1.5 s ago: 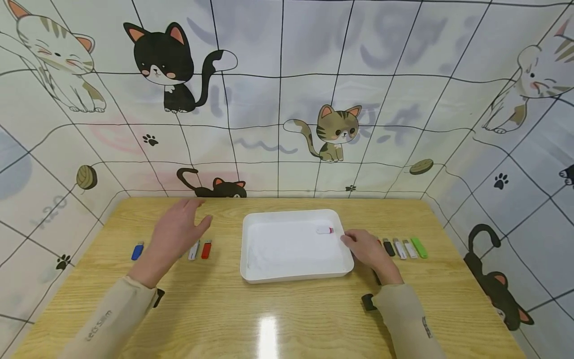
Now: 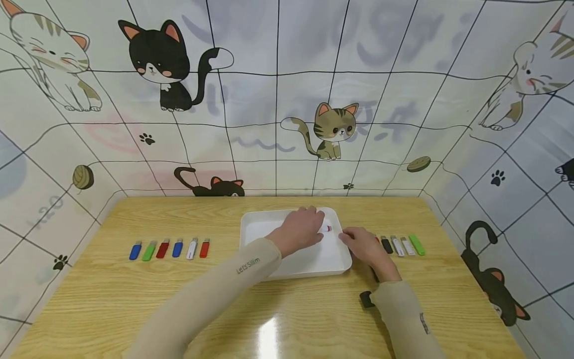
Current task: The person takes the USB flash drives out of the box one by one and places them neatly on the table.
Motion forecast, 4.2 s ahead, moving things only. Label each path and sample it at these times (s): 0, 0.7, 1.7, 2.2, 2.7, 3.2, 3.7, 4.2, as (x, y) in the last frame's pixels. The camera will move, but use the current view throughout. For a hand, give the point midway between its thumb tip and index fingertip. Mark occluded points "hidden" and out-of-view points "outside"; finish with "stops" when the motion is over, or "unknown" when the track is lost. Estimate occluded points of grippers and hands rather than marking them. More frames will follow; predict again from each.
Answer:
white USB flash drive with red tip: (325, 228) (327, 228) hidden hidden hidden (322, 218) (311, 214) (275, 214)
left hand: (323, 229) (331, 228) (333, 233) (332, 232) (325, 225) (323, 221) (315, 217) (282, 215)

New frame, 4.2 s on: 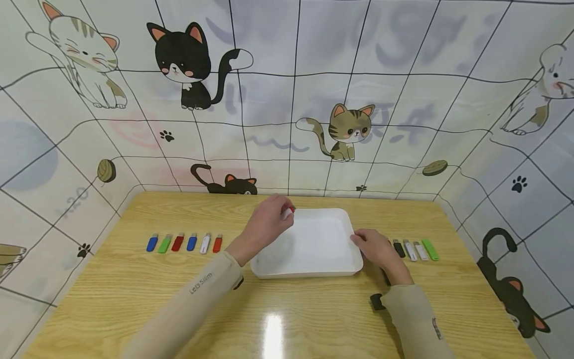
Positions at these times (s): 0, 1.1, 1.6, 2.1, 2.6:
white USB flash drive with red tip: (288, 212) (204, 220) (168, 227) (150, 233) (143, 236)
left hand: (294, 214) (211, 218) (175, 227) (155, 233) (147, 238)

